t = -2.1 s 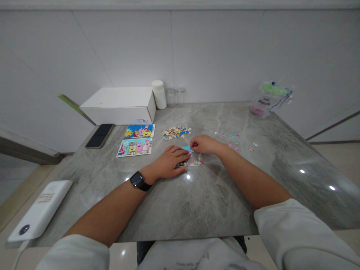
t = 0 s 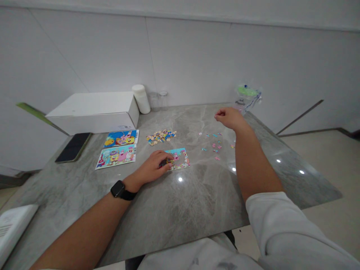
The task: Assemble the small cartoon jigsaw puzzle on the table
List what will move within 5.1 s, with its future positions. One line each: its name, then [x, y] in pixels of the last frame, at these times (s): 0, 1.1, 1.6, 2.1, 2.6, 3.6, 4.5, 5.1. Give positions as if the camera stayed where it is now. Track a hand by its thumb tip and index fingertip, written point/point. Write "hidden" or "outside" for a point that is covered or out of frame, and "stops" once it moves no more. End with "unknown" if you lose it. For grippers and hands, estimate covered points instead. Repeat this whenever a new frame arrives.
small blue-purple jigsaw piece: hidden [218, 135] [181, 140] [165, 152] [164, 152] [168, 153] stops
left hand: [173, 165]/[174, 161] [163, 154]/[165, 149] [165, 155]/[167, 151] [166, 155]/[166, 158] [166, 154]/[166, 158] [166, 161]/[168, 160] [168, 164]/[169, 164] [168, 164]/[170, 164]
right hand: [216, 118]/[216, 118] [216, 135]/[218, 134] [182, 138]/[183, 138] [167, 152]/[169, 152] [166, 153]/[168, 152] [172, 153]/[172, 153] stops

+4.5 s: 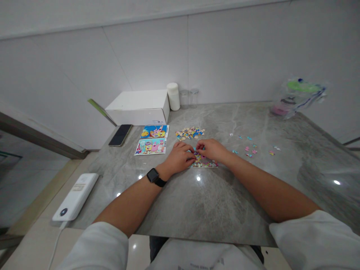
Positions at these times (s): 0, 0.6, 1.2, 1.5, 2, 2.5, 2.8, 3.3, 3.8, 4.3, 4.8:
small blue-purple jigsaw piece: [196, 151] [195, 151] [196, 151] [196, 152] [202, 145] [197, 151] [197, 152] [198, 153] [196, 152] stops
left hand: [195, 160]/[196, 161] [195, 161]/[197, 161] [195, 161]/[198, 162] [196, 162]/[196, 163] [197, 162]/[197, 161] [198, 162]/[197, 161] [197, 162]/[197, 161] [196, 157]/[197, 157] [192, 164]/[191, 150] [185, 167]/[184, 155] [186, 165]/[186, 154]
right hand: [198, 151]/[197, 151] [198, 151]/[196, 151] [198, 152]/[197, 152] [199, 152]/[197, 152] [204, 144]/[202, 145] [199, 150]/[197, 151] [199, 150]/[197, 152] [209, 142]/[206, 143] [215, 160]/[211, 147] [215, 168]/[208, 151] [214, 164]/[207, 150]

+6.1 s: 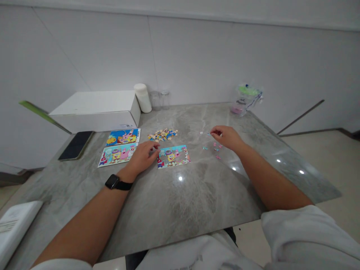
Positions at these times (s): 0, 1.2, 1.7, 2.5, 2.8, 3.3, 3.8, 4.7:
small turquoise jigsaw piece: [205, 148] [206, 149] [176, 144] [165, 150] [165, 151] [165, 153] stops
left hand: [159, 151]/[160, 148] [156, 148]/[159, 146] [157, 149]/[159, 147] [163, 153]/[162, 155] [163, 154]/[162, 157] [164, 157]/[164, 160] [161, 159]/[162, 157] [164, 158]/[163, 160]
right hand: [212, 135]/[211, 136] [208, 151]/[206, 151] [178, 144]/[176, 144] [169, 151]/[166, 150] [168, 151]/[165, 149] [168, 154]/[165, 151] [167, 158]/[166, 157] [167, 154]/[165, 153]

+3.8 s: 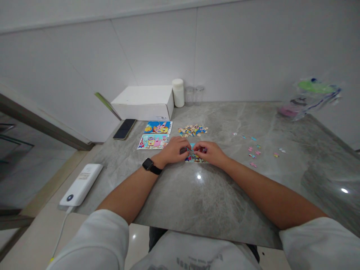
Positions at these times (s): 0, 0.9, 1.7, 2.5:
right hand: [195, 153]/[193, 152] [196, 149]/[193, 148] [197, 149]/[194, 148] [194, 145]/[191, 145]

